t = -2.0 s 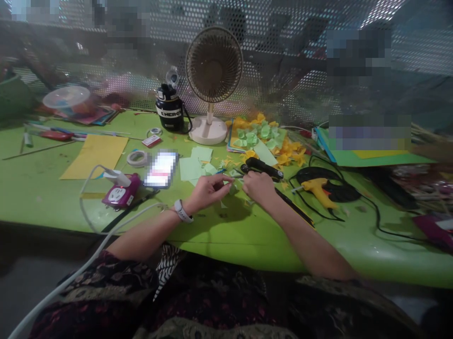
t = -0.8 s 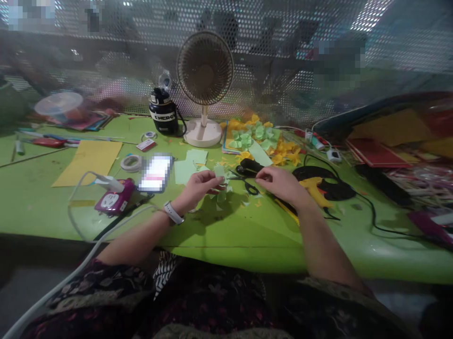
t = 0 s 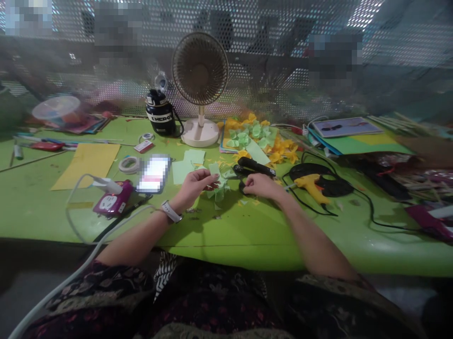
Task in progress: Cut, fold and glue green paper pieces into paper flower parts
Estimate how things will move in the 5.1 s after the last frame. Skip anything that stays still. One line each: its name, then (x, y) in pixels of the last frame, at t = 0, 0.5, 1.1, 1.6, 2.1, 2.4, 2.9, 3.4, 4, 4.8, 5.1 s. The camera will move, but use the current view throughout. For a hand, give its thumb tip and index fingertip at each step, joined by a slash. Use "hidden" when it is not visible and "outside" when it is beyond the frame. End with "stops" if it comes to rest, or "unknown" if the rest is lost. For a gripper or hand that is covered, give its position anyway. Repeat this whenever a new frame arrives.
small folded light green paper piece: (214, 170) (214, 170) (216, 170) (210, 166) (206, 163) stops
black-handled scissors: (241, 185) (240, 176) (228, 182) (232, 179) (225, 181) stops
left hand: (219, 176)/(214, 179) (218, 175)/(214, 178) (218, 177)/(214, 180) (215, 172)/(212, 175) (210, 166)/(202, 165) (211, 167)/(203, 166) (213, 167)/(209, 173) (213, 168)/(209, 172) (214, 168)/(208, 173) (210, 163)/(207, 170) (208, 163)/(206, 170)
right hand: (244, 190)/(246, 188) (239, 182)/(240, 179) (230, 188)/(232, 182) (228, 185)/(232, 184) (221, 192)/(227, 191) stops

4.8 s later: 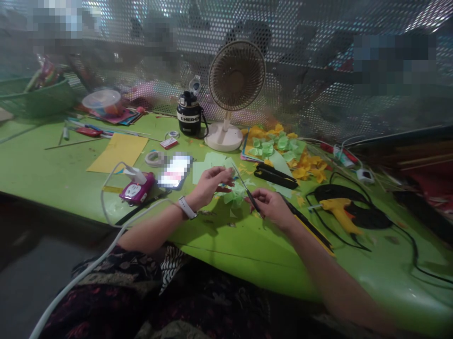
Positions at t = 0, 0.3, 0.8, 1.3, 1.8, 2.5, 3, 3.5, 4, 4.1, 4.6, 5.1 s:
small folded light green paper piece: (230, 168) (230, 169) (230, 169) (231, 170) (230, 173) (230, 176) (227, 176) (226, 178) (224, 180) (224, 181) (241, 183) (223, 158)
black-handled scissors: (247, 190) (247, 191) (247, 191) (248, 191) (248, 192) (247, 194) (268, 185) (263, 192) (259, 187) stops
left hand: (234, 169)/(229, 175) (233, 169)/(228, 176) (233, 169)/(229, 176) (236, 171)/(230, 178) (234, 173)/(233, 169) (234, 175)/(234, 171) (228, 174)/(229, 169) (229, 178)/(229, 176) (231, 181)/(232, 182) (232, 182)/(234, 182) (242, 183)/(242, 184) (226, 160)/(225, 162)
right hand: (242, 199)/(249, 201) (242, 201)/(248, 202) (242, 201)/(248, 203) (242, 200)/(247, 203) (241, 200)/(247, 204) (240, 201)/(247, 205) (257, 187)/(263, 192) (263, 197)/(269, 196) (238, 197)/(244, 204) (241, 197)/(246, 202) (235, 188)/(237, 190) (228, 176)/(234, 182)

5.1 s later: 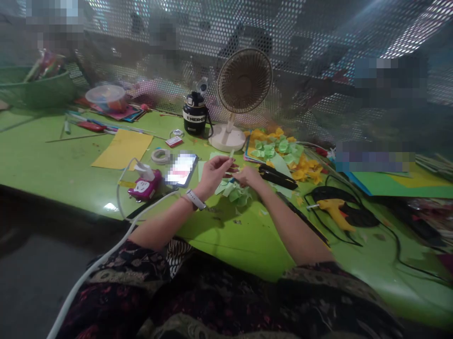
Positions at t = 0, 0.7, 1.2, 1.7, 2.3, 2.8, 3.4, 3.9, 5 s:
small folded light green paper piece: (231, 157) (246, 179) (250, 187) (250, 190) (250, 195) (253, 195) (251, 191) (253, 189) (251, 186)
blue pen-like tool: hidden (258, 184) (259, 192) (268, 187) (277, 187) (276, 186) hidden hidden (258, 198)
left hand: (235, 159)/(233, 162) (243, 179)/(244, 179) (249, 191)/(250, 184) (249, 192)/(249, 188) (251, 195)/(251, 192) (251, 194)/(252, 193) (248, 184)/(249, 185) (252, 187)/(251, 186) (249, 184)/(246, 188)
right hand: (231, 175)/(237, 181) (256, 186)/(254, 184) (255, 191)/(251, 191) (255, 187)/(257, 186) (263, 182)/(267, 189) (263, 181)/(267, 188) (257, 190)/(256, 202) (257, 189)/(257, 202) (250, 196)/(247, 195)

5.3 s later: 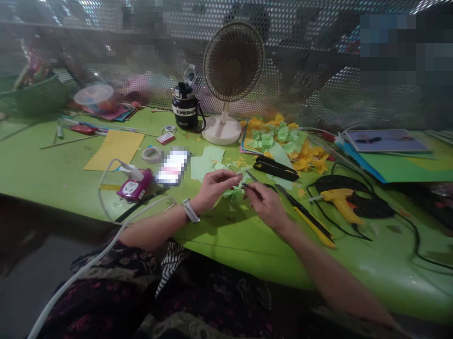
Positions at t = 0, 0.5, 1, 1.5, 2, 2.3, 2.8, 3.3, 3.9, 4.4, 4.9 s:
small folded light green paper piece: (241, 181) (242, 179) (242, 181) (243, 181) (243, 180) (243, 181) (243, 182) (242, 183) (231, 166) (239, 185) (241, 186)
blue pen-like tool: (251, 190) (252, 193) (251, 192) (250, 191) (252, 190) (250, 189) (257, 192) (255, 193) (253, 192) (262, 186) (257, 192)
left hand: (239, 178)/(238, 178) (239, 178)/(236, 180) (240, 180)/(238, 180) (240, 181)/(237, 180) (241, 181)/(238, 180) (241, 181)/(236, 180) (242, 181)/(239, 181) (242, 182)/(238, 182) (231, 164)/(229, 167) (240, 178)/(239, 186) (241, 179)/(244, 184)
right hand: (245, 190)/(243, 193) (242, 193)/(242, 189) (242, 194)/(241, 190) (246, 190)/(243, 192) (245, 191)/(242, 189) (247, 189)/(240, 192) (247, 190)/(245, 185) (244, 193)/(244, 186) (245, 193)/(244, 192) (252, 187)/(250, 185) (245, 191)/(246, 194)

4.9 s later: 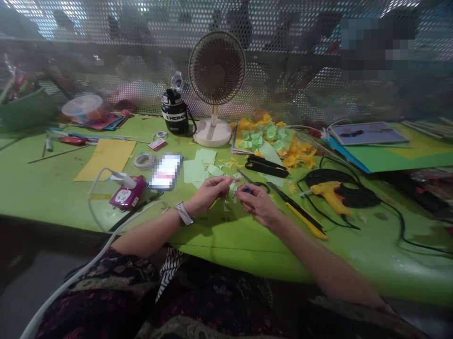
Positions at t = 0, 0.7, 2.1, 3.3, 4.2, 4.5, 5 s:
blue pen-like tool: (247, 190) (255, 185) (248, 193) (246, 194) stops
left hand: (231, 179)/(235, 184) (236, 186)/(237, 189) (235, 187)/(235, 189) stops
right hand: (236, 190)/(238, 194) (245, 179)/(244, 186) (238, 190)/(242, 202) (236, 193)/(233, 188) stops

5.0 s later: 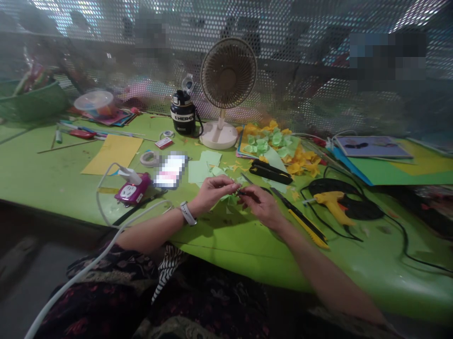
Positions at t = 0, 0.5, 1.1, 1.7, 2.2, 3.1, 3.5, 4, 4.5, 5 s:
small folded light green paper piece: (239, 189) (236, 190) (237, 187) (228, 174) (240, 190) (240, 189) (242, 186) (239, 185) (239, 189) (221, 191)
blue pen-like tool: (248, 195) (247, 195) (247, 194) (248, 193) (256, 197) (255, 198) (258, 195) (253, 194) (250, 198) (245, 197)
left hand: (238, 187)/(236, 188) (240, 190)/(235, 189) (237, 186)/(232, 186) (230, 173)/(225, 175) (240, 193)/(239, 191) (235, 182)/(239, 183) (237, 184)/(236, 183) (238, 184)/(236, 180) (240, 189)/(239, 183) (220, 198)/(224, 195)
right hand: (240, 197)/(238, 193) (240, 197)/(236, 191) (241, 196)/(235, 192) (243, 195)/(240, 191) (244, 194)/(243, 190) (246, 197)/(240, 191) (247, 190)/(244, 185) (245, 190)/(240, 186) (242, 194)/(236, 192) (249, 206)/(243, 208)

